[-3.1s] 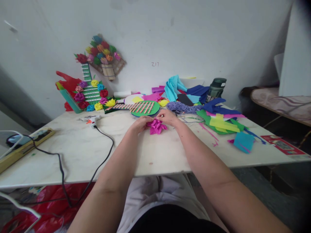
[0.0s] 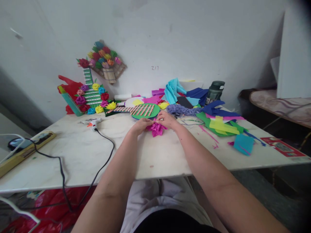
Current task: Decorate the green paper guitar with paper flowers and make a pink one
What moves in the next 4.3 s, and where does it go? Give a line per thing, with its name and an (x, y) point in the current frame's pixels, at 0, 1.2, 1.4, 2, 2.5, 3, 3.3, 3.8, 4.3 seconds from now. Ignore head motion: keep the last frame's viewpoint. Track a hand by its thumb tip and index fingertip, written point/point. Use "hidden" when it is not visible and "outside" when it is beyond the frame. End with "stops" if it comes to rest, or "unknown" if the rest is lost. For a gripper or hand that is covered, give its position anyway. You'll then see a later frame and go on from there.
pink paper flower: (157, 129) (157, 128) (156, 128) (157, 126) (156, 126) (157, 126) (156, 127) (155, 125) (153, 123)
left hand: (156, 122)/(154, 125) (158, 121)/(152, 125) (158, 121)/(153, 124) (155, 120)/(154, 122) (155, 118)/(153, 121) (158, 122)/(154, 121) (157, 122)/(153, 120) (155, 121)/(153, 118) (152, 118)/(151, 117)

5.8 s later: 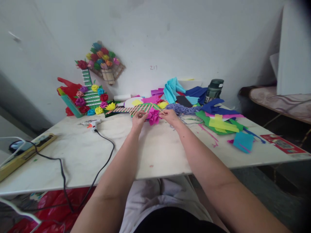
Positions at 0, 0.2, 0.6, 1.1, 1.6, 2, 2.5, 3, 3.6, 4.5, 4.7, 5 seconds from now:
pink paper flower: (154, 116) (154, 116) (153, 116) (154, 117) (153, 124) (155, 127) (154, 127) (154, 126) (155, 127) stops
thin wooden stick: (160, 110) (159, 108) (158, 109) (158, 111) (156, 115) (154, 118) stops
left hand: (149, 113)/(146, 115) (151, 115)/(148, 115) (150, 116)/(148, 117) (150, 116)/(149, 117) (149, 115)/(148, 115) (153, 120)/(151, 118) (152, 121)/(151, 117) (152, 121)/(151, 117) (152, 121)/(152, 119) (151, 123)/(153, 121) stops
right hand: (159, 116)/(159, 116) (159, 115)/(158, 115) (158, 115)/(158, 115) (159, 115)/(158, 116) (159, 120)/(159, 120) (159, 122)/(159, 123) (158, 121)/(157, 122) (157, 120)/(155, 119) stops

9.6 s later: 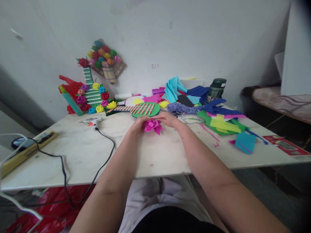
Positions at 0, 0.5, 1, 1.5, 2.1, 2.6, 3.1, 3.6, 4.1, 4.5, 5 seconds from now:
pink paper flower: (153, 126) (153, 126) (155, 127) (156, 127) (157, 128) (156, 128) (158, 129) (159, 129) (157, 128) stops
left hand: (151, 119)/(150, 120) (151, 119)/(148, 121) (153, 121)/(153, 122) (152, 122)/(153, 122) (155, 121)/(151, 123) (155, 122)/(153, 123) (158, 124)/(156, 124) (159, 125)/(157, 124) (157, 122)/(154, 123) stops

